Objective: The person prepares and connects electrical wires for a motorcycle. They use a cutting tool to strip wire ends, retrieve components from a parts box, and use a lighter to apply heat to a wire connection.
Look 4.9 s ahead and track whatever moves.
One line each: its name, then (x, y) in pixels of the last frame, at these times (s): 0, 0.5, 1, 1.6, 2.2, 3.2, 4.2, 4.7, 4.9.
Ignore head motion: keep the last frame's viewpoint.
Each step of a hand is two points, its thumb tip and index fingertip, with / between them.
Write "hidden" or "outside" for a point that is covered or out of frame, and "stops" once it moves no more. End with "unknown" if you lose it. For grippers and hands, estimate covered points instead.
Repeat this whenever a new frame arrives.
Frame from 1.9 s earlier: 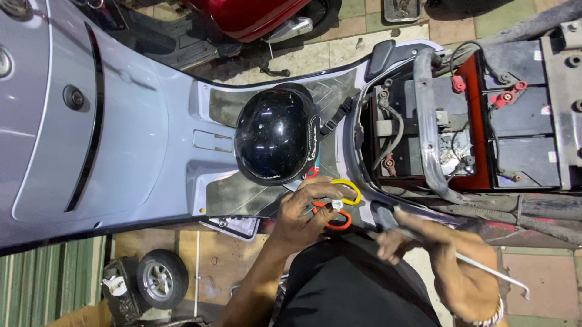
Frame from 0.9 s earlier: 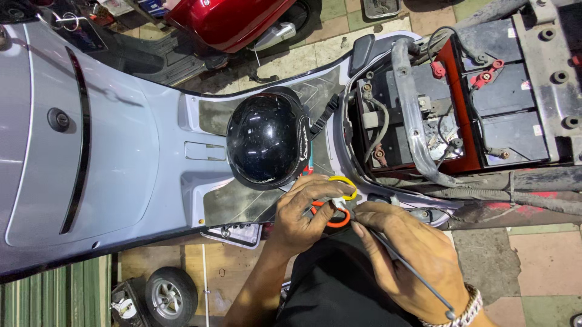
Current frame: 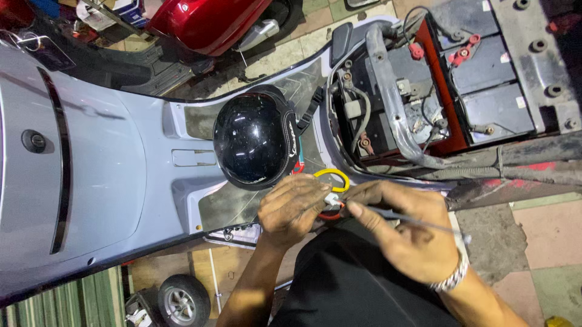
thin metal pick rod with hooked end: (409, 220) (401, 249) (396, 254) (395, 220) (373, 208) (373, 222) (362, 252) (355, 265) (356, 262)
small white plastic connector: (332, 199) (320, 197) (325, 204) (329, 199) (331, 205) (311, 199) (286, 219) stops
left hand: (329, 197)/(326, 191) (322, 192)/(317, 188) (326, 202)/(321, 198) (326, 198)/(328, 190) (337, 215)/(330, 214) (311, 210)/(310, 193) (278, 225)/(292, 220) stops
right hand: (354, 207)/(353, 198) (349, 218)/(348, 206) (347, 226)/(346, 212) (349, 211)/(352, 206) (331, 195)/(343, 207) (334, 200)/(332, 179) (308, 239)/(308, 225) (308, 248)/(306, 230) (305, 245)/(303, 228)

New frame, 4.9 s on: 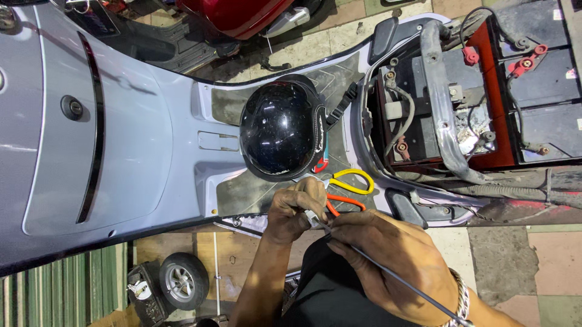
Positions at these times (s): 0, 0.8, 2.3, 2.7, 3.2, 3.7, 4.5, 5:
thin metal pick rod with hooked end: (393, 274) (393, 287) (384, 234) (427, 256) (421, 225) hidden hidden (340, 165)
small white plastic connector: (313, 218) (317, 217) hidden (320, 217) (308, 207) (301, 201) stops
scissors with yellow and orange handles: (333, 188) (333, 188) (333, 188) (333, 188) (333, 188) (333, 188) (335, 188) (342, 202)
left hand: (308, 225)/(322, 219) (313, 222)/(324, 219) (335, 219)/(335, 205) (314, 218)/(325, 212) (304, 195)/(300, 190) (267, 195)/(265, 191) (273, 188)/(270, 181) (253, 185)/(251, 182)
right hand: (337, 249)/(338, 231) (344, 249)/(329, 231) (340, 213)/(349, 205) (369, 244)/(354, 229) (376, 204)/(373, 199) (353, 212)/(369, 221) (340, 192)/(339, 172) (354, 216)/(350, 192)

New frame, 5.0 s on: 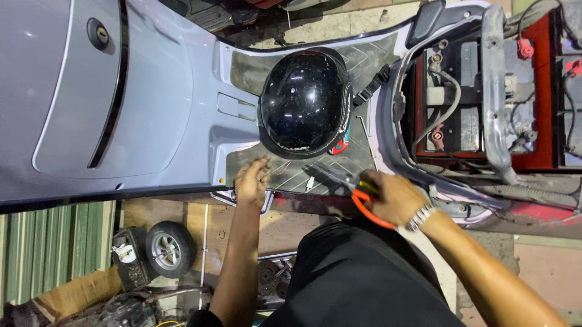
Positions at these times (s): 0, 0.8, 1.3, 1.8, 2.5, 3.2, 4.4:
scissors with yellow and orange handles: (355, 189) (370, 207) (372, 210) (373, 211) (376, 216) (381, 222) (369, 226)
short thin wire with metal terminal: hidden (313, 192) (317, 195) (320, 201) (312, 197) (350, 200) (326, 184)
left hand: (264, 161)/(262, 157) (328, 191)/(324, 183) (339, 189)/(332, 186) (338, 191)/(331, 191) (328, 200)/(336, 195) (340, 199)/(348, 195) (325, 193)/(332, 196)
right hand: (367, 204)/(364, 180) (352, 217)/(371, 198) (352, 221)/(375, 195) (357, 217)/(378, 193) (364, 221)/(380, 196) (357, 230)/(365, 220) (352, 226)/(358, 211)

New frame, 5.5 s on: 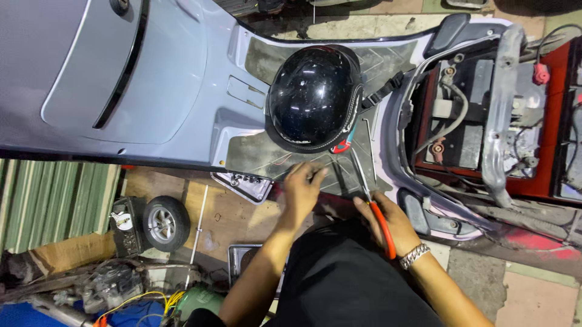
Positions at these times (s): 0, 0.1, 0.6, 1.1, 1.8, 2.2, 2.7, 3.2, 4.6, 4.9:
scissors with yellow and orange handles: (369, 200) (372, 199) (374, 206) (371, 219) (374, 219) (376, 220) (379, 223) (374, 221) (377, 176) (377, 176)
short thin wire with metal terminal: (281, 159) (281, 159) (284, 161) (332, 186) (346, 192) (345, 206) (352, 216) (346, 211) (285, 299) outside
short thin wire with metal terminal: hidden hidden hidden hidden hidden hidden hidden hidden (309, 235) (241, 283)
left hand: (327, 170)/(321, 165) (320, 167)/(312, 162) (287, 160)/(283, 159) (341, 189)/(340, 189) (346, 194)/(345, 190) (339, 193)/(338, 198) (341, 204)/(347, 203) (327, 199)/(335, 200) (295, 257)/(295, 249) (228, 292)/(232, 286)
right hand: (354, 201)/(359, 201) (358, 202)/(362, 206) (359, 208)/(371, 206) (357, 224)/(376, 206) (370, 226)/(381, 209) (374, 225)/(383, 206) (376, 228)/(383, 209) (357, 227)/(364, 218) (314, 245)/(311, 233) (245, 291)/(244, 277)

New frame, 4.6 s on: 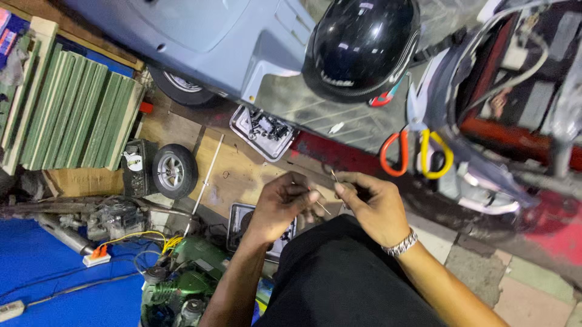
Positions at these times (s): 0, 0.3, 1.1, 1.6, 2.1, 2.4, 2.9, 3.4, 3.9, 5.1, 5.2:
short thin wire with metal terminal: (321, 205) (246, 220) (129, 231) (65, 170) (36, 109) (12, 75) outside outside outside outside outside
short thin wire with metal terminal: (335, 177) (257, 213) (124, 231) (83, 169) (37, 108) (12, 73) outside outside outside outside outside
left hand: (317, 196)/(318, 189) (243, 218)/(247, 214) (129, 235)/(133, 229) (64, 173)/(64, 170) (26, 114)/(21, 107) outside/(4, 80) outside outside outside stops
right hand: (339, 187)/(336, 177) (260, 221)/(260, 208) (123, 238)/(124, 231) (77, 167)/(85, 168) (48, 109)/(53, 108) (0, 73)/outside outside outside outside outside outside

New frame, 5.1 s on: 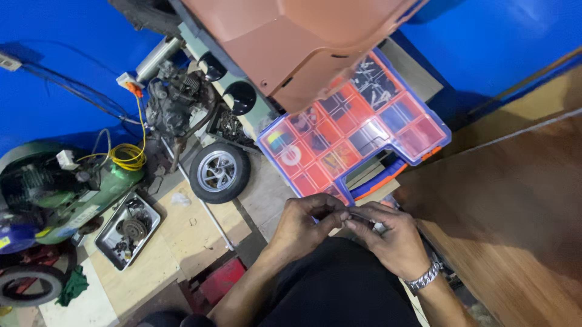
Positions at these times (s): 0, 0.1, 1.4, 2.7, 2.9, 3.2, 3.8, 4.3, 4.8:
short thin wire with metal terminal: (346, 214) (340, 214) (336, 218) (336, 223) (331, 224) (331, 222) (338, 221) (326, 222) (333, 222)
short thin wire with metal terminal: (361, 218) (353, 216) (361, 215) (342, 226) (346, 222) (343, 222) (345, 221) (343, 221) (348, 225)
left hand: (345, 217)/(346, 213) (339, 216)/(339, 211) (333, 229)/(332, 217) (336, 227)/(335, 221) (338, 232)/(334, 218) (336, 228)/(336, 219) (337, 226)/(336, 223) (334, 227)/(332, 223) (337, 236)/(335, 219)

